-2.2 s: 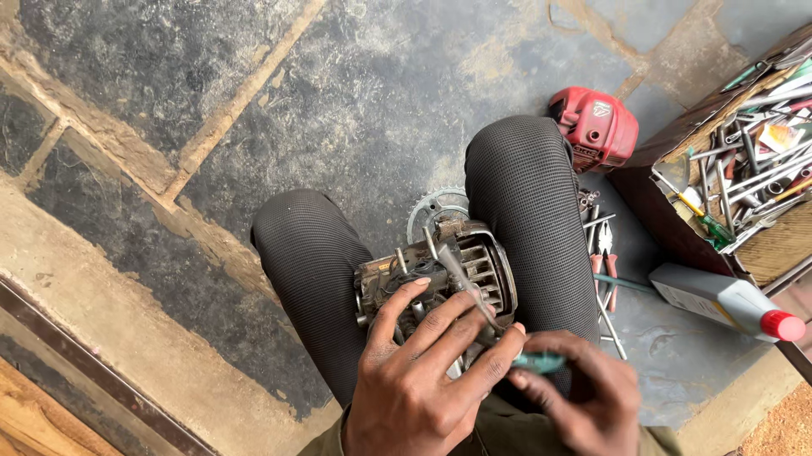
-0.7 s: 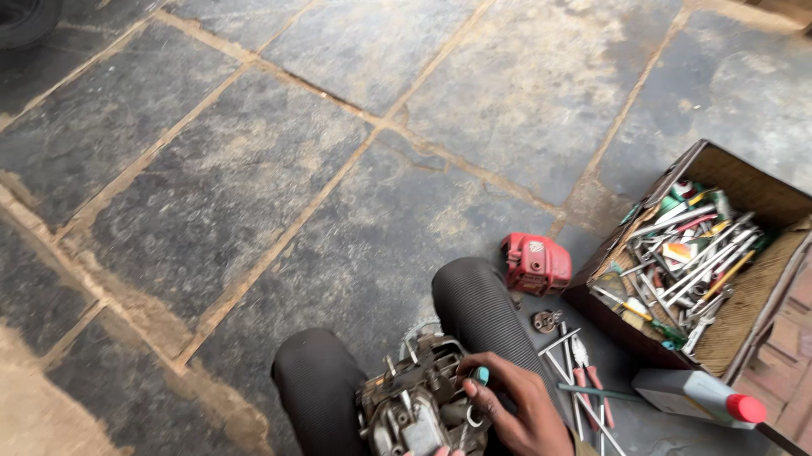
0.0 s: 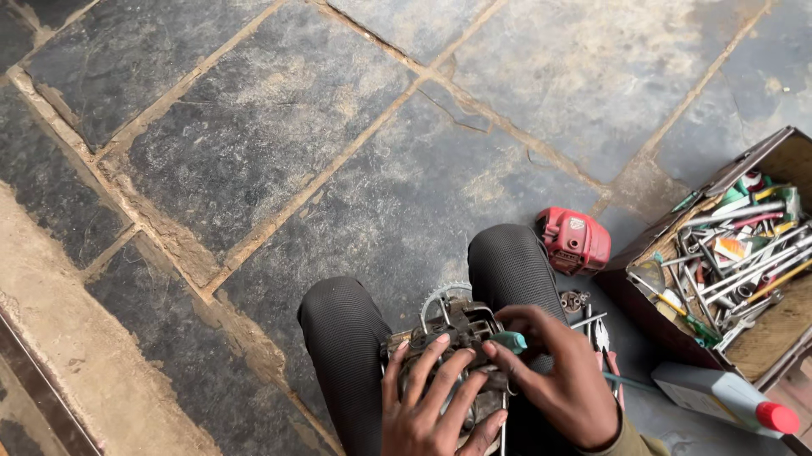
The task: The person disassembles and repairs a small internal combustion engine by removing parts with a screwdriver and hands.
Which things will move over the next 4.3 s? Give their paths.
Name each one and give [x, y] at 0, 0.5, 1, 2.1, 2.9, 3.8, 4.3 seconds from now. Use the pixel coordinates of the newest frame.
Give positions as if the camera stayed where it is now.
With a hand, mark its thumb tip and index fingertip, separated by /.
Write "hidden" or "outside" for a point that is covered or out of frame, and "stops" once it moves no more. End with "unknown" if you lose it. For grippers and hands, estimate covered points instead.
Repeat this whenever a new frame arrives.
small metal engine block: [444, 355] [445, 351] [447, 367] [457, 360] [440, 331] [448, 334] [453, 329]
teal T-handle screwdriver: [507, 348] [504, 340] [480, 348] hidden [441, 330] [608, 350] [644, 354]
tubular metal spark plug socket: [500, 378] [511, 378] [496, 379] hidden hidden [529, 396] [529, 396]
left hand: [501, 413]/[477, 372] [488, 399]/[488, 366] [489, 401]/[452, 350] [493, 415]/[461, 337] [500, 377]/[506, 351] [497, 381]/[509, 373] [520, 374]/[512, 368]
right hand: [493, 349]/[500, 319] [496, 339]/[484, 322] [476, 339]/[470, 348] [485, 373]/[476, 346] [478, 357]/[479, 322] [586, 276]/[594, 262] [638, 353]/[645, 340]

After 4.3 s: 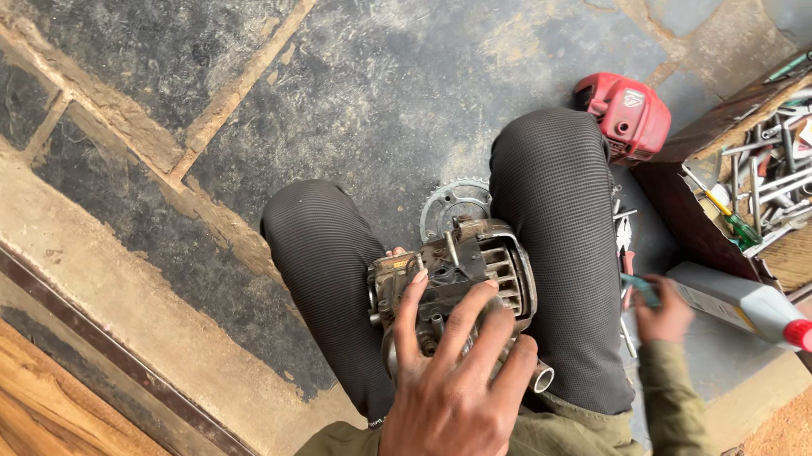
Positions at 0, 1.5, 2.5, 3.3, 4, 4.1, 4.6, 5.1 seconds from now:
small metal engine block: [452, 289] [440, 298] [439, 304] [440, 305] [440, 306] [439, 306] [440, 306] [433, 302]
tubular metal spark plug socket: [535, 374] [506, 337] [512, 341] [515, 341] [513, 338] [525, 343] [520, 340] [573, 383]
left hand: [532, 360]/[522, 346] [518, 416]/[478, 315] [514, 409]/[482, 323] [514, 405]/[488, 325] [516, 402]/[491, 328] [515, 401]/[490, 326] [516, 403]/[492, 329] [554, 404]/[546, 356]
right hand: [636, 288]/[647, 277] [533, 368]/[522, 315] [564, 412]/[526, 360] [567, 413]/[526, 357] [547, 379]/[529, 322] [557, 411]/[521, 351] [583, 410]/[536, 344] [587, 406]/[589, 372]

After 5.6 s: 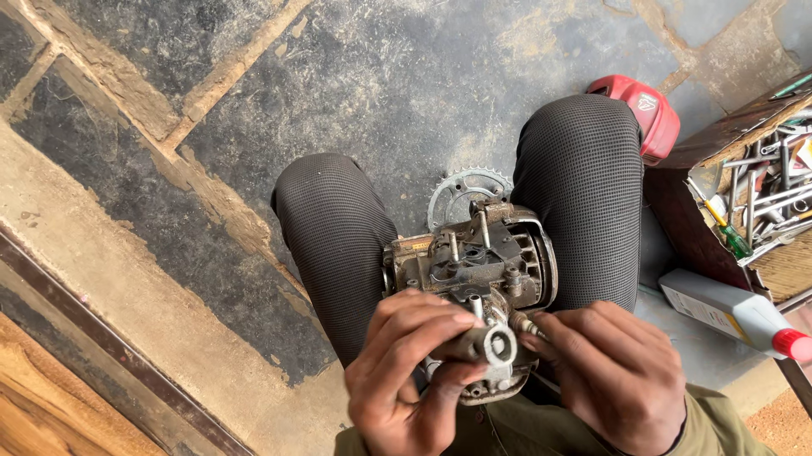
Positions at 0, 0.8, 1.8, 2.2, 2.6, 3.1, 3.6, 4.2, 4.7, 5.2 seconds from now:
small metal engine block: [472, 289] [472, 289] [472, 289] [472, 289] [472, 289] [472, 289] [472, 289] [510, 287] [514, 282] [488, 297]
tubular metal spark plug socket: [480, 345] [474, 338] [479, 335] [462, 345] [445, 355] [366, 338] [664, 442] [624, 266] [619, 239] hidden
spark plug: [530, 328] [534, 331] [544, 320] [596, 345] [621, 375] [655, 317] [654, 353] [653, 262] [629, 235] hidden
left hand: [472, 360]/[462, 323] [471, 357]/[456, 311] [473, 352]/[458, 312] [460, 353]/[446, 316] [433, 366]/[431, 322] [361, 364]/[332, 300] [644, 448]/[640, 421] [540, 337]/[451, 287] [529, 319]/[453, 289] [488, 343]/[403, 302]
right hand: [533, 339]/[542, 314] [532, 367]/[535, 315] [584, 373]/[565, 333] [623, 355]/[631, 343] [654, 369]/[641, 355] [675, 343]/[661, 335] [661, 374]/[631, 335] [646, 261]/[646, 253] [620, 238]/[624, 225] [698, 229]/[712, 220]

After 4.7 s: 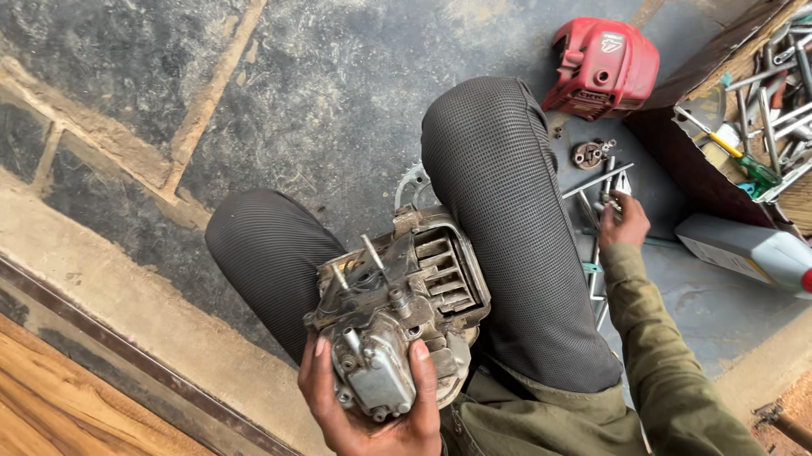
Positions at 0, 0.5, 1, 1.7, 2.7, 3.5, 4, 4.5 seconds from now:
small metal engine block: [398, 317] [388, 328] [392, 282] [387, 213] [396, 206] [390, 215] [402, 212] [392, 207]
left hand: [420, 350]/[322, 339] [387, 375]/[292, 349] [353, 315]/[287, 252] [332, 209]/[322, 187] [361, 225]/[330, 199] [320, 223]/[324, 197] [339, 205]/[341, 187] [378, 231]/[332, 190]
right hand: [608, 204]/[611, 190] [649, 207]/[665, 194] [455, 355]/[472, 204] [417, 235]/[424, 136] [420, 222]/[426, 148] [433, 174]/[436, 161] [451, 160]/[449, 178] [452, 169]/[441, 167]

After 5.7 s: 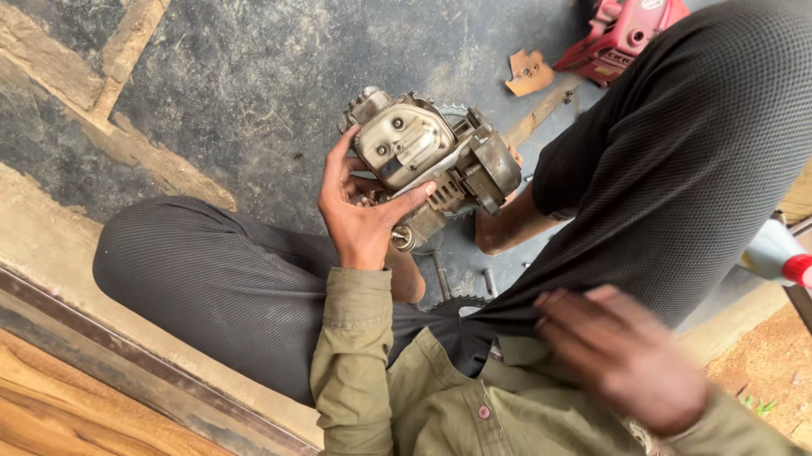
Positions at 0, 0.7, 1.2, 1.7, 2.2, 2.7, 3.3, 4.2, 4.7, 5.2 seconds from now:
small metal engine block: [429, 162] [432, 165] [386, 137] [407, 150] [427, 163] [437, 163] [437, 166] [431, 169] [427, 165] [425, 153]
teal T-handle screwdriver: [571, 250] [571, 250] [571, 250] [571, 250] hidden hidden hidden [590, 286] [585, 220] [599, 179]
left hand: [429, 190]/[359, 128] [441, 195]/[367, 133] [414, 195]/[364, 122] [390, 201]/[358, 146] [425, 193]/[366, 133] [401, 174]/[354, 128] [432, 191]/[365, 141] [437, 178]/[388, 141] [446, 171]/[394, 140] [446, 149]/[408, 122]
right hand: [573, 344]/[546, 302] [642, 295]/[712, 246] [558, 307]/[553, 285] [650, 268]/[648, 261] [615, 247]/[620, 239] [689, 251]/[699, 245] outside [544, 284]/[553, 278] [518, 240]/[514, 240] [494, 179]/[539, 189]

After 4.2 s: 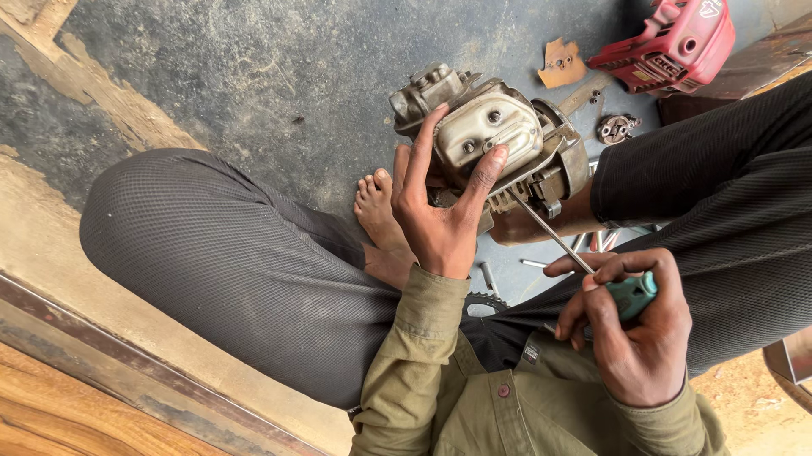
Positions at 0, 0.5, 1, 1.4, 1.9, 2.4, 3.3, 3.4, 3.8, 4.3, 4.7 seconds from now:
small metal engine block: [495, 146] [487, 141] [481, 128] [485, 138] [479, 141] [486, 139] [496, 135] [495, 135] [496, 139] stops
teal T-handle screwdriver: [609, 284] [614, 221] [630, 183] [579, 201] [538, 207] [592, 224] [581, 231] [592, 213] [561, 251] [576, 237] [634, 239]
left hand: [502, 156]/[447, 108] [509, 149]/[451, 108] [511, 126]/[463, 90] [521, 95]/[482, 49] [511, 87]/[499, 84] [513, 77]/[502, 80] [505, 72]/[499, 72] stops
right hand: [597, 279]/[607, 274] [597, 232]/[586, 231] [579, 163]/[628, 179] [569, 176]/[617, 217] [526, 269]/[546, 232] [555, 263]/[569, 214] [574, 274]/[537, 234] [563, 248]/[536, 214] [543, 271]/[560, 233] [570, 253]/[579, 215] [633, 234]/[647, 218]

